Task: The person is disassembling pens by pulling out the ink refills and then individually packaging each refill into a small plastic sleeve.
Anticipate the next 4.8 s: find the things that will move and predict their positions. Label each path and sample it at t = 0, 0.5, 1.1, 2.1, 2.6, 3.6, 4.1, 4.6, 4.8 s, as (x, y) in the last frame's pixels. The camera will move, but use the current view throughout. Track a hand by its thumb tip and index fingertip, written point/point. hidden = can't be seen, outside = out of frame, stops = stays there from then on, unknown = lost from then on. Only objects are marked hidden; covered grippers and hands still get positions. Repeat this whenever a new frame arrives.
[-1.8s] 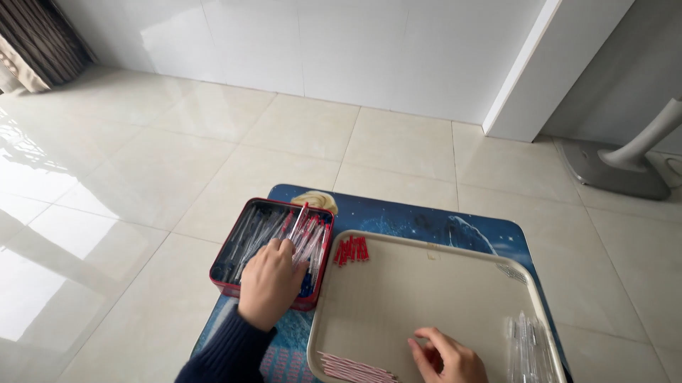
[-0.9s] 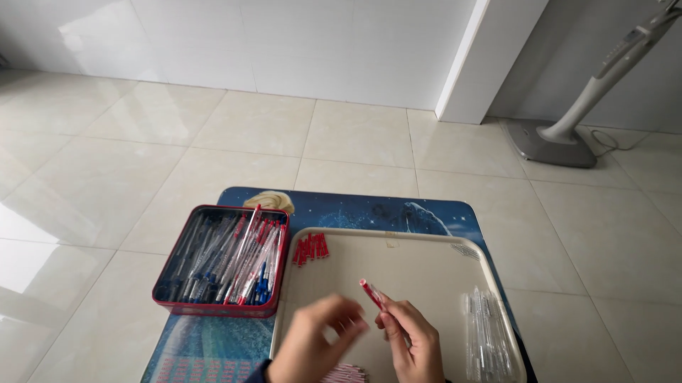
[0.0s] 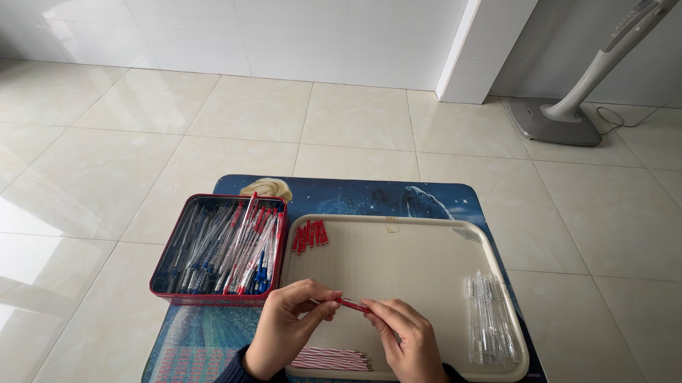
clear pen barrel: (359, 307) (358, 303) (363, 301) (386, 307) (416, 308) (406, 323) (402, 349) (466, 330) (502, 236)
red pen end plug: (347, 303) (340, 297) (308, 241) hidden hidden hidden hidden hidden hidden
red striped ink refill: hidden hidden hidden (348, 306) (350, 304) (347, 336) hidden hidden hidden
left hand: (337, 310)/(340, 302) (334, 303)/(334, 300) (306, 269)/(306, 261) (332, 313)/(339, 309) (323, 312)/(331, 307) (357, 334)/(364, 330) (371, 346)/(375, 338) (382, 354)/(387, 343) (378, 347)/(381, 346)
right hand: (373, 322)/(362, 303) (373, 318)/(367, 299) (373, 316)/(369, 300) (398, 313)/(385, 311) (440, 321)/(424, 311) (420, 331)/(405, 324) (403, 351)/(394, 336) (438, 321)/(442, 323) (490, 255)/(491, 254)

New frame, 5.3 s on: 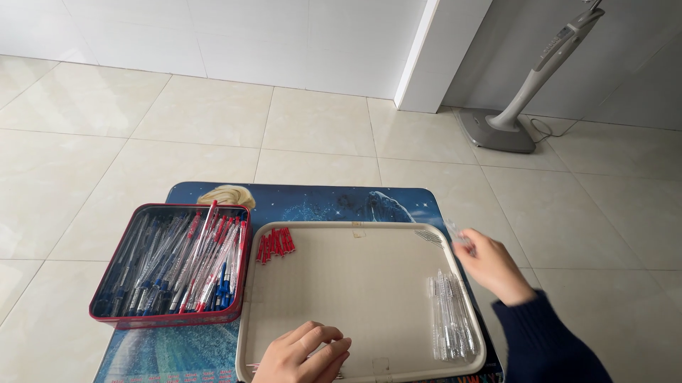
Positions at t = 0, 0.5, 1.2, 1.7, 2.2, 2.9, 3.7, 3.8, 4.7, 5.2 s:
clear pen barrel: (458, 234) (459, 292) hidden hidden hidden hidden hidden hidden hidden hidden
clear pen barrel: hidden hidden hidden hidden (200, 251) (368, 316) (372, 322) (372, 320) (376, 316) (374, 312)
left hand: (346, 349)/(348, 349) (345, 351)/(348, 351) (220, 278)/(207, 277) (210, 273)/(201, 279) (211, 284)/(205, 287) (327, 335)/(323, 326) (321, 325)/(313, 327) (322, 325)/(311, 324) (322, 331)/(319, 331) (309, 315)/(303, 346)
right hand: (459, 250)/(458, 243) (465, 306)/(468, 297) (373, 323)/(368, 315) (344, 328)/(341, 329) (344, 330)/(342, 329) (363, 318)/(350, 313) (359, 327)/(348, 317) (360, 325)/(349, 316) (363, 323)/(353, 318) (371, 314)/(359, 309)

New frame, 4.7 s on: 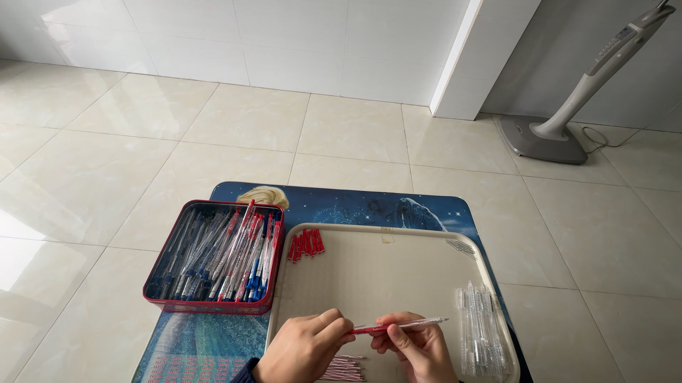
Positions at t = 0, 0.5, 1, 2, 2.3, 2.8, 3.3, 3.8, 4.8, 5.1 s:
clear pen barrel: (403, 326) (401, 321) (409, 313) (417, 318) (396, 314) (394, 309) (391, 312) (396, 313) (410, 296) (429, 299)
red pen end plug: (364, 331) (346, 324) (303, 243) hidden hidden hidden hidden hidden hidden hidden
red striped ink refill: hidden hidden hidden (327, 276) (327, 276) (327, 276) (332, 307) (344, 356) hidden hidden
small metal spring: hidden hidden hidden hidden hidden hidden hidden (366, 264) (455, 239) hidden
left hand: (348, 335)/(345, 334) (337, 317)/(330, 347) (306, 258)/(295, 264) (345, 320)/(355, 318) (360, 336)/(363, 332) (345, 315)/(350, 315) (321, 303)/(321, 304) (339, 346)/(332, 349) (441, 249)/(440, 250) (441, 223)/(446, 222)
right hand: (390, 332)/(379, 325) (398, 323)/(387, 317) (406, 316)/(392, 310) (421, 318)/(410, 318) (386, 323)/(377, 334) (373, 335)/(368, 329) (375, 332)/(371, 334) (380, 331)/(374, 334) (415, 327)/(406, 298) (435, 335)/(429, 307)

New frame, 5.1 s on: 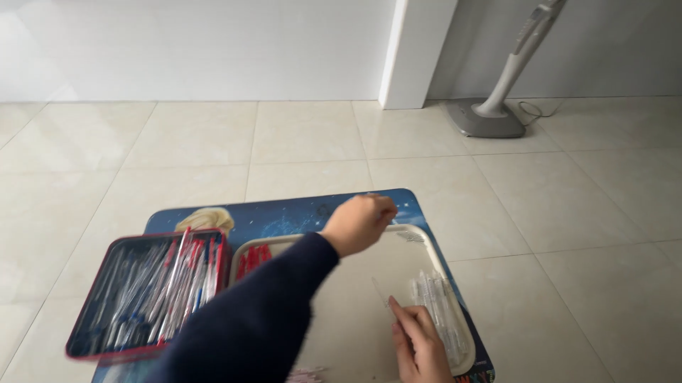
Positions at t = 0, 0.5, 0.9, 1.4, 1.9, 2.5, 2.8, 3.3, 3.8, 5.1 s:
clear pen barrel: (386, 297) (442, 298) (445, 305) hidden hidden hidden hidden hidden hidden hidden
clear pen barrel: hidden hidden hidden (178, 266) (176, 266) (326, 343) (344, 331) (350, 336) (353, 334) (363, 326)
red pen end plug: hidden hidden hidden hidden hidden (297, 357) (307, 338) (315, 343) (313, 337) (262, 297)
left hand: (385, 219)/(390, 216) (256, 355)/(263, 352) (201, 369)/(207, 364) (190, 302)/(178, 306) (183, 296)/(178, 300) (304, 370)/(304, 353) (290, 359)/(285, 350) (295, 363)/(297, 351) (293, 347)/(290, 347) (258, 309)/(252, 326)
right hand: (395, 332)/(387, 305) (447, 312)/(449, 300) (441, 317)/(456, 304) (338, 336)/(333, 323) (338, 338)/(331, 336) (335, 346)/(319, 341) (354, 325)/(353, 323) (347, 334)/(336, 329) (344, 336)/(336, 329) (355, 327)/(345, 323)

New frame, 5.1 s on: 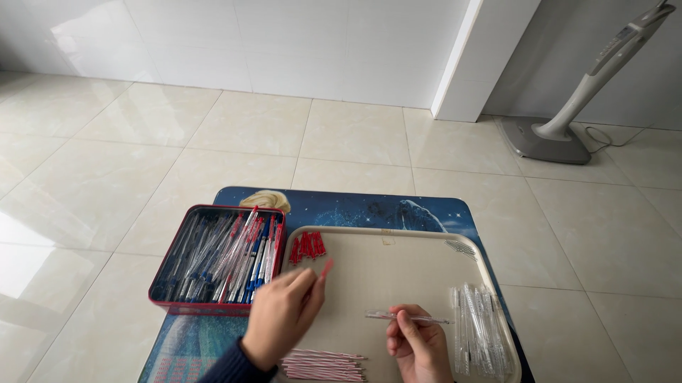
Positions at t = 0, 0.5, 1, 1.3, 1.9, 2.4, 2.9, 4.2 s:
clear pen barrel: (408, 318) (421, 319) (424, 315) (450, 314) (436, 317) (573, 314) (492, 241) (491, 316)
red striped ink refill: hidden hidden (366, 316) (361, 317) (353, 330) (342, 353) hidden hidden
left hand: (320, 280)/(313, 294) (344, 274)/(331, 273) (348, 321)/(352, 326) (346, 323)/(350, 325) (338, 335)/(342, 331) (331, 354)/(333, 356) (332, 336)/(331, 336) (285, 297)/(281, 296)
right hand: (400, 317)/(391, 312) (394, 324)/(390, 314) (410, 316)/(400, 311) (440, 314)/(430, 330) (391, 333)/(419, 355) (516, 330)/(556, 359) (475, 265)/(505, 276) (502, 328)/(511, 319)

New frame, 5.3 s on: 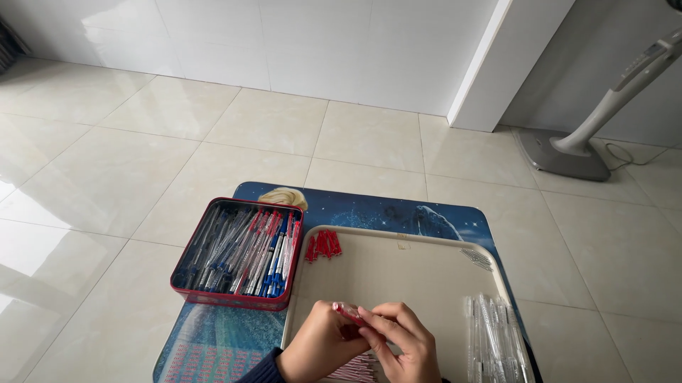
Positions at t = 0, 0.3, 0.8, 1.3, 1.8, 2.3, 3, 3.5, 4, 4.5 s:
clear pen barrel: (360, 319) (367, 315) (371, 316) (370, 310) (372, 308) (391, 311) (421, 317) (421, 317) (403, 313) (382, 325)
red pen end plug: (345, 312) (352, 311) (359, 310) (346, 300) (320, 239) hidden hidden hidden hidden hidden
red striped ink refill: hidden hidden hidden hidden (351, 303) (357, 311) (360, 315) (340, 348) hidden hidden
left hand: (368, 342)/(372, 336) (364, 340)/(370, 323) (351, 315)/(354, 307) (336, 294)/(334, 301) (315, 257)/(317, 253) (352, 307)/(360, 310) (338, 318)/(342, 319) (325, 340)/(329, 340) (353, 327)/(350, 326) (350, 329)/(349, 328)
right hand: (365, 331)/(358, 314) (372, 327)/(371, 312) (379, 331)/(374, 311) (379, 325)/(378, 311) (385, 321)/(380, 308) (389, 321)/(377, 318) (426, 328)/(415, 325) (423, 328)/(413, 320) (406, 330)/(403, 307) (380, 339)/(378, 317)

